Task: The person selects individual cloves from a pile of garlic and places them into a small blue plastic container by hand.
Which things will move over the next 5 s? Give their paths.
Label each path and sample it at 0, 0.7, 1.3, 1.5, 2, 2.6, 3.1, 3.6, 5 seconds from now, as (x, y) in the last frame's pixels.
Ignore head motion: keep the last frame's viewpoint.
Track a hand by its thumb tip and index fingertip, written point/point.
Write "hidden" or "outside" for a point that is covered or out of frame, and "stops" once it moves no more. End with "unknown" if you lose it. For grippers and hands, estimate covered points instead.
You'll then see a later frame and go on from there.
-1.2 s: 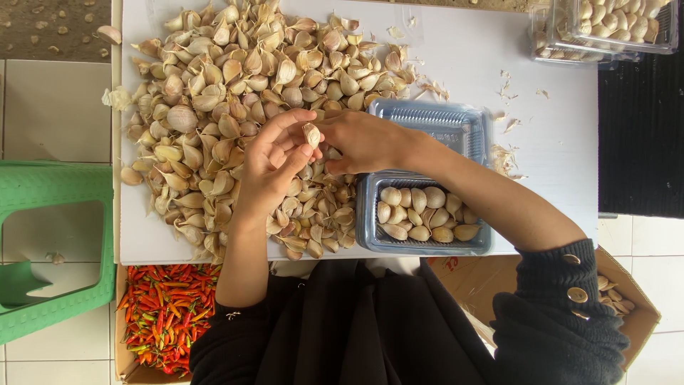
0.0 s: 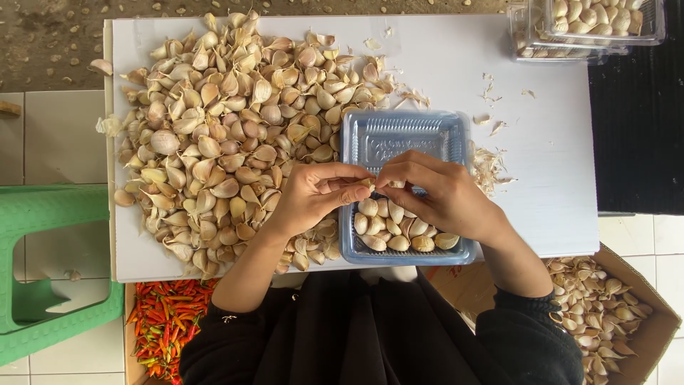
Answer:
garlic clove with papery skin: (369, 185) (359, 183) (359, 190) (357, 189) (354, 185) (359, 184) (355, 184) (355, 186) (360, 188)
pale garlic clove: (397, 184) (389, 178) (387, 190) (385, 192) (385, 193) (380, 193) (384, 191) (388, 190) hidden
left hand: (367, 195)/(373, 175) (357, 193)/(362, 175) (359, 198)/(359, 182) (358, 198)/(356, 182) (357, 194)/(355, 179) (359, 195)/(357, 180) (355, 191)/(356, 179) (355, 195)/(356, 181) (357, 198)/(359, 184)
right hand: (381, 189)/(373, 182) (376, 180)/(363, 172) (372, 190)/(361, 183) (370, 189)/(362, 186) (368, 189)/(361, 187) (374, 186)/(368, 182) (364, 184)/(354, 178) (365, 188)/(358, 177) (374, 191)/(370, 191)

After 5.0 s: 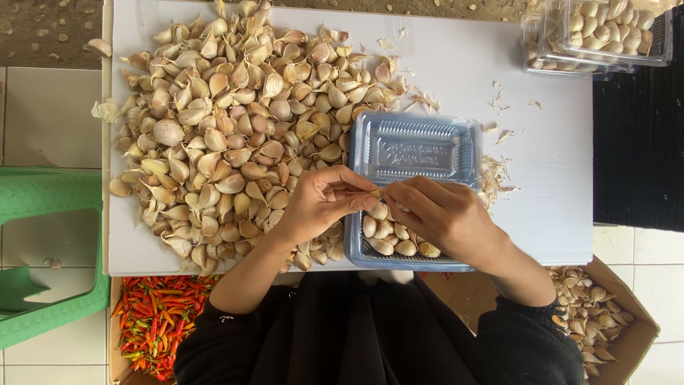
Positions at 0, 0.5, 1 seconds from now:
right hand: (391, 197)/(388, 197) (390, 201)/(386, 197) (461, 166)/(463, 164)

